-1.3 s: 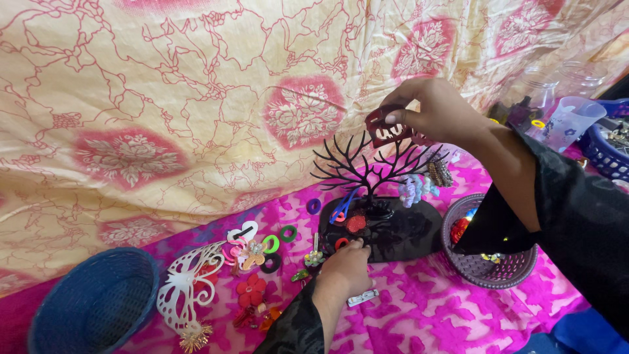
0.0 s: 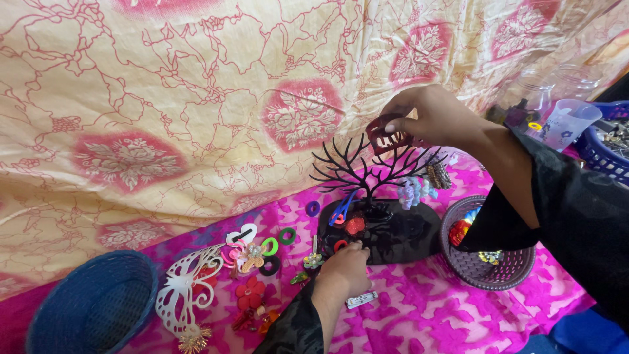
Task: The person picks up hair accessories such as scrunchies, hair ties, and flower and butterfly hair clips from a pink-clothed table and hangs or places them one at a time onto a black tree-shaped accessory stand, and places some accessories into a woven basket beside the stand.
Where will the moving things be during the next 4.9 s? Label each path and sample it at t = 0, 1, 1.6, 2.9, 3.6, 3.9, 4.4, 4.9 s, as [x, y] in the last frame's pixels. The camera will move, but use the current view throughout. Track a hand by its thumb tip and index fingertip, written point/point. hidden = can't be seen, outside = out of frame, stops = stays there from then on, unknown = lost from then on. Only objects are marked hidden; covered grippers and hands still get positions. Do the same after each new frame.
peach beaded butterfly hair clip: [251, 258] [251, 258] [251, 258] [255, 258] [265, 242] [317, 235] [360, 224] [403, 217]
left hand: [366, 282]/[366, 249] [368, 283]/[366, 248] [370, 283]/[366, 247] [256, 265]/[247, 249] [254, 234]/[259, 236] [301, 225]/[308, 227] [354, 213]/[352, 219] [403, 216]/[395, 204]
right hand: [392, 129]/[384, 114] [393, 130]/[382, 115] [396, 129]/[386, 103] [320, 280]/[316, 274] [329, 270]/[324, 266] [341, 236]/[331, 230] [378, 217]/[368, 216] [414, 226]/[410, 209]

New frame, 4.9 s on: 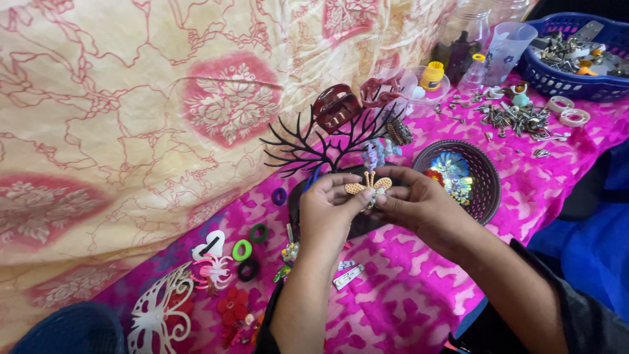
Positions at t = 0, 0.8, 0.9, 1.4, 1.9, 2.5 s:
peach beaded butterfly hair clip: [370, 190] [449, 181] [451, 184] [450, 194] [446, 201] [451, 204]
left hand: [369, 189]/[359, 177] [428, 190]/[426, 183] [435, 192]/[431, 186] [421, 196]/[419, 192] [431, 203]/[427, 200] [384, 216]/[382, 212]
right hand: [383, 197]/[375, 178] [466, 175]/[456, 176] [466, 173]/[458, 176] [454, 184]/[451, 175] [455, 191]/[452, 185] [446, 169]/[444, 161]

